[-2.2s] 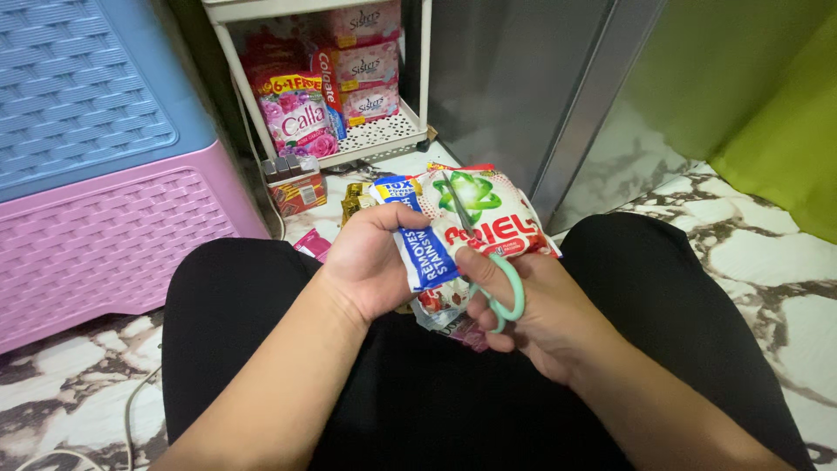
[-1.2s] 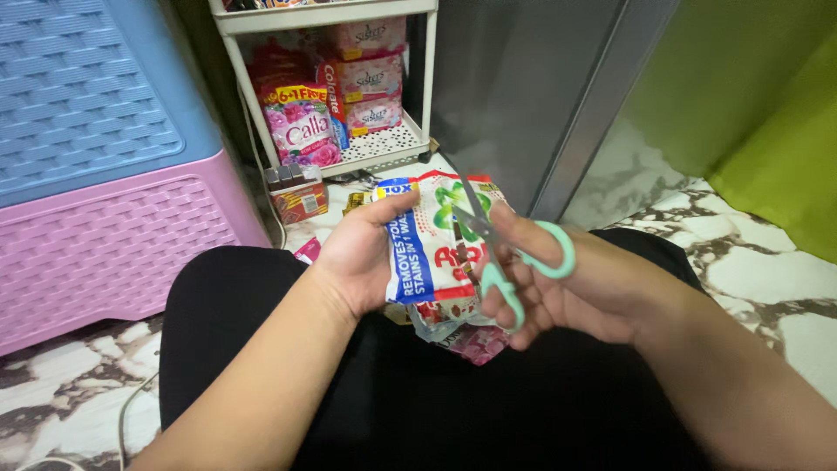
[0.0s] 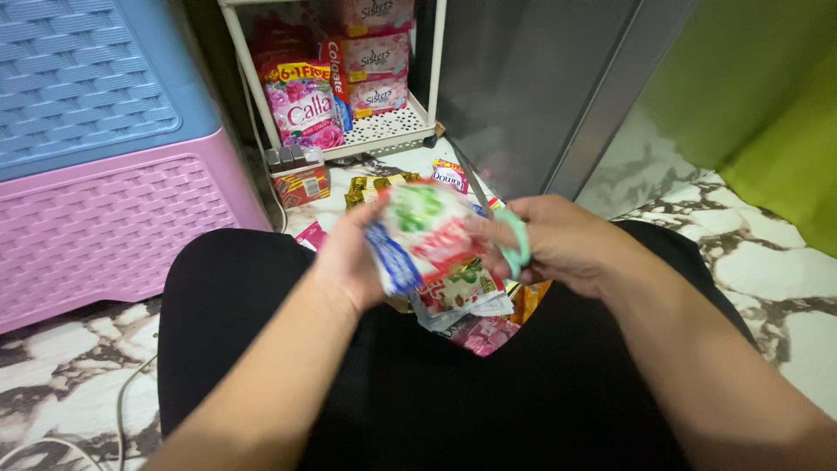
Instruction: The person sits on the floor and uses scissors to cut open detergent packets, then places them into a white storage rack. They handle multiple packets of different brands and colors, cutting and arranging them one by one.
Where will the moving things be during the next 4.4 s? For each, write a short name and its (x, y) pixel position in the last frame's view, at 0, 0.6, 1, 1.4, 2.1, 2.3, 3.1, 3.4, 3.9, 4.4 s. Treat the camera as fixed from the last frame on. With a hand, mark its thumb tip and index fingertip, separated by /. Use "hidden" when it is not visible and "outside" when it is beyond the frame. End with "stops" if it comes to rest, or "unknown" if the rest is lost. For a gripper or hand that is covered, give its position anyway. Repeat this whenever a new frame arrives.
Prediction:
mint green scissors: (497, 225) (460, 306) (463, 286) stops
Ariel detergent twin packet: (421, 235) (349, 173) (377, 151) (385, 135) (378, 146) (371, 122) (340, 83) stops
left hand: (388, 193)/(432, 193) (354, 162)/(372, 167) (365, 141)/(393, 152) (380, 139)/(382, 145) (387, 143)/(387, 151) (367, 107)/(369, 111) (343, 119)/(332, 110) (347, 123)/(334, 117) (334, 135)/(326, 133) (333, 135)/(327, 129)
right hand: (473, 223)/(481, 248) (473, 305)/(463, 273) (408, 166)/(403, 158) (414, 137)/(402, 138) (387, 171)/(377, 161) (380, 152)/(376, 145) (366, 131)/(372, 117) (347, 127)/(348, 112) (350, 122)/(351, 116) (356, 120)/(373, 102)

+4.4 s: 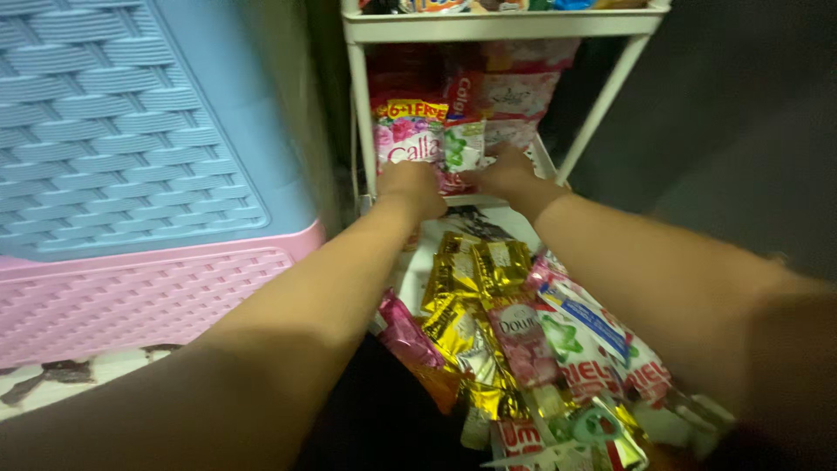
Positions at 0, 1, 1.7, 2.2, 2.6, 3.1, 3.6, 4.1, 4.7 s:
Ariel detergent twin packet: (463, 152) (483, 140) (483, 140) (483, 140) (483, 140) (483, 140) (483, 140) hidden hidden
Ariel half packet with blue stripe: (587, 315) (559, 286) (490, 159) (468, 154) (468, 158) (476, 166) (476, 166) hidden hidden
Ariel half packet with green logo: (573, 356) (573, 356) (573, 356) (573, 356) (573, 356) (579, 367) (531, 248) (477, 158) (471, 153)
left hand: (436, 207)/(429, 193) (543, 269)/(547, 268) (461, 171)/(456, 164) (465, 199)/(459, 166) (480, 217)/(472, 179) (548, 327)/(543, 324) (539, 248)/(540, 246) (458, 174)/(456, 167) (461, 185)/(453, 170)
right hand: (463, 180)/(487, 158) (592, 306)/(575, 289) (504, 146)/(502, 138) (484, 149)/(487, 144) (507, 182)/(508, 187) (561, 350)/(561, 336) (563, 270)/(556, 256) (492, 176)/(490, 168) (477, 191)/(492, 176)

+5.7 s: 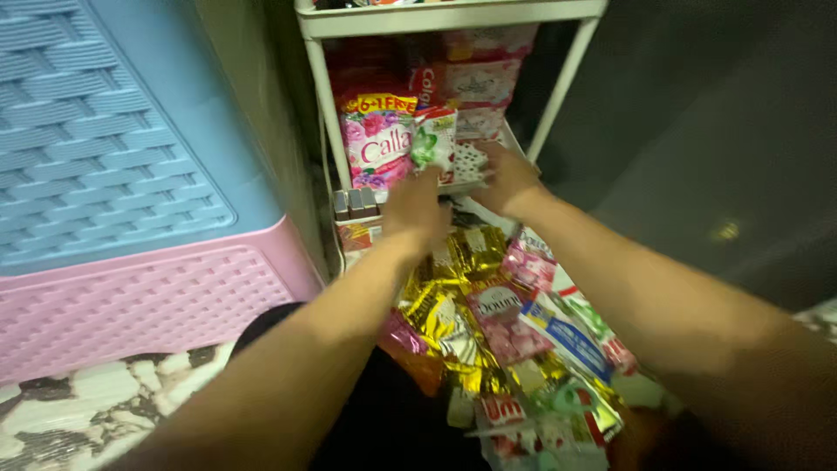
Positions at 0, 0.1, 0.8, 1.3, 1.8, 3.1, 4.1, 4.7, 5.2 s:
Ariel half packet with blue stripe: (568, 339) (568, 339) (561, 328) (491, 334) (472, 313) (460, 317) (465, 214) (444, 137) (443, 141)
Ariel half packet with green logo: (592, 323) (592, 323) (592, 323) (592, 323) (598, 318) (562, 334) (476, 229) (490, 182) (470, 187)
pink Downy sachet: (505, 319) (505, 319) (510, 305) (492, 279) (474, 269) stops
left hand: (443, 210)/(437, 175) (471, 269)/(460, 232) (554, 369)/(532, 364) (508, 299)/(501, 327) (475, 300)/(497, 301) (478, 295)/(476, 291) (472, 217)/(459, 209) (423, 149)/(422, 130) (415, 162)/(417, 152)
right hand: (474, 195)/(480, 147) (505, 226)/(511, 184) (560, 344)/(561, 329) (575, 365)/(573, 349) (610, 336)/(614, 326) (572, 353)/(557, 336) (479, 254)/(469, 230) (485, 158)/(479, 170) (451, 173)/(465, 167)

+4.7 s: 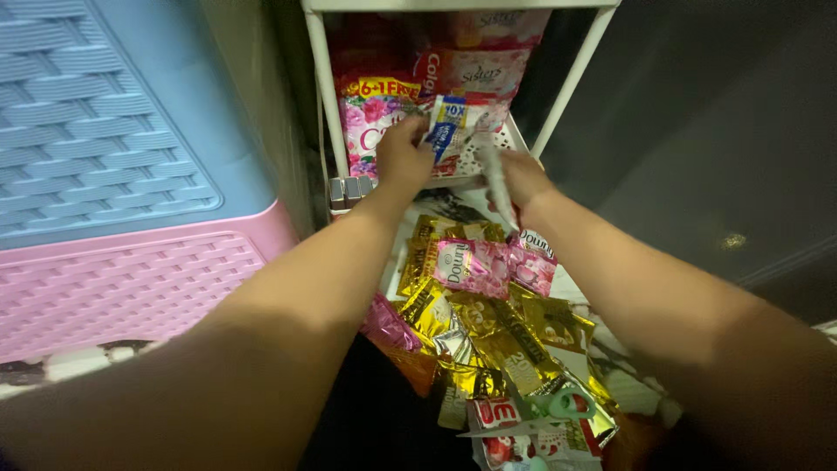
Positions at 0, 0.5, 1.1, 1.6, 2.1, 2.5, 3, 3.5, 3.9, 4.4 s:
Ariel half packet with blue stripe: (449, 131) (447, 136) (443, 141) (441, 132) (445, 139) (437, 140) (440, 170) stops
Ariel half packet with green logo: (494, 181) (473, 185) (463, 190) (469, 189) (464, 196) (470, 191) (497, 169) (436, 139) (402, 142) (400, 140)
left hand: (425, 143)/(425, 122) (417, 156)/(419, 146) (428, 164)/(412, 154) (419, 159)/(413, 152) (418, 170)/(411, 155) (409, 149)/(407, 143) (470, 167)/(468, 168) (418, 150)/(412, 139) (395, 162)/(367, 130) (386, 191)/(372, 177)
right hand: (490, 155)/(483, 167) (454, 170)/(468, 164) (447, 175)/(462, 166) (441, 168)/(437, 158) (446, 165)/(455, 157) (461, 161)/(459, 162) (501, 178)/(501, 167) (444, 152)/(443, 142) (421, 167)/(437, 138) (398, 212)/(382, 163)

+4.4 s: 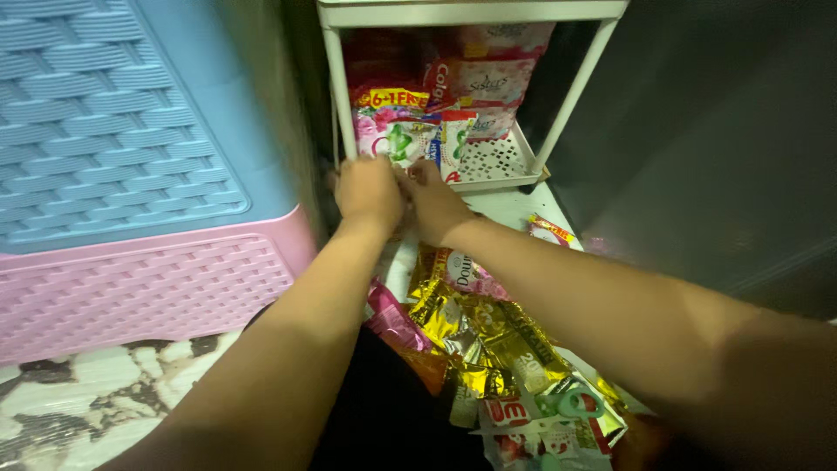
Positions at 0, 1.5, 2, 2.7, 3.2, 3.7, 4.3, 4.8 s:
mint green scissors: (555, 424) (555, 424) (555, 424) (592, 389) (627, 356) (592, 352) (620, 349) outside
Ariel half packet with green logo: (408, 144) (400, 158) (392, 177) stops
Ariel detergent twin packet: (543, 434) (543, 434) (543, 434) (543, 434) (543, 376) (557, 350) (468, 310) (480, 298)
left hand: (395, 193)/(381, 180) (398, 206)/(381, 191) (516, 329)/(508, 307) (577, 413)/(529, 362) (531, 386)/(528, 381) (543, 357)/(554, 367) (509, 338)/(512, 313) (478, 329)/(504, 305)
right hand: (406, 214)/(390, 167) (391, 141)/(396, 140) (533, 266)/(527, 271) (597, 416)/(596, 389) (627, 375)/(610, 347) (621, 382)/(536, 387) (631, 401)/(604, 363) outside

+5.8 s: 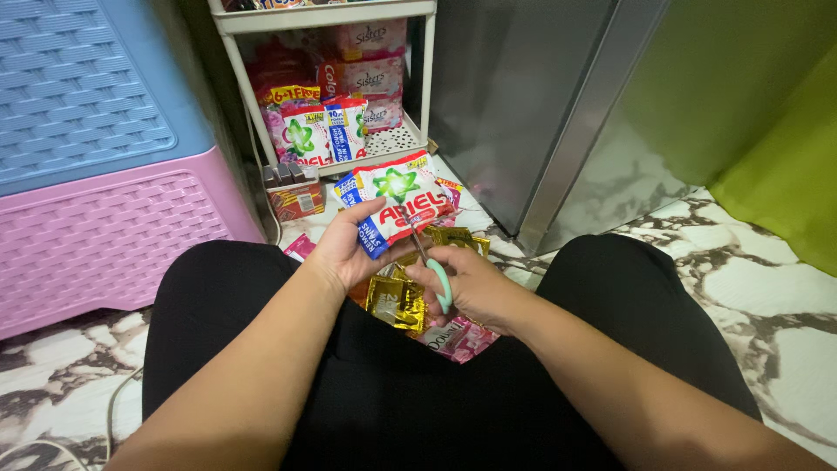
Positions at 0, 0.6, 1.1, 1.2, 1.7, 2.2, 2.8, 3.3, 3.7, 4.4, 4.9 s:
mint green scissors: (426, 262) (435, 255) (439, 249) (438, 241) stops
Ariel detergent twin packet: (396, 203) (412, 211) (423, 213) (425, 214) (431, 217) (434, 222) (436, 224) (432, 231) (425, 244) (420, 251) (422, 260)
left hand: (380, 199)/(400, 195) (396, 209)/(416, 207) (408, 216)/(427, 217) (410, 217)/(428, 218) (414, 223)/(437, 229) (419, 228)/(444, 237) (422, 234)/(446, 232) (421, 221)/(448, 231) (408, 209)/(441, 218) (406, 207)/(440, 215) (411, 220)/(439, 229)
right hand: (407, 269)/(411, 281) (414, 255)/(410, 270) (417, 248)/(421, 258) (424, 236)/(426, 254) (422, 235)/(430, 259) (428, 228)/(431, 245) (433, 224)/(436, 246) (428, 225)/(435, 246) (432, 223)/(437, 255) (438, 226)/(438, 227) (433, 225)/(437, 248)

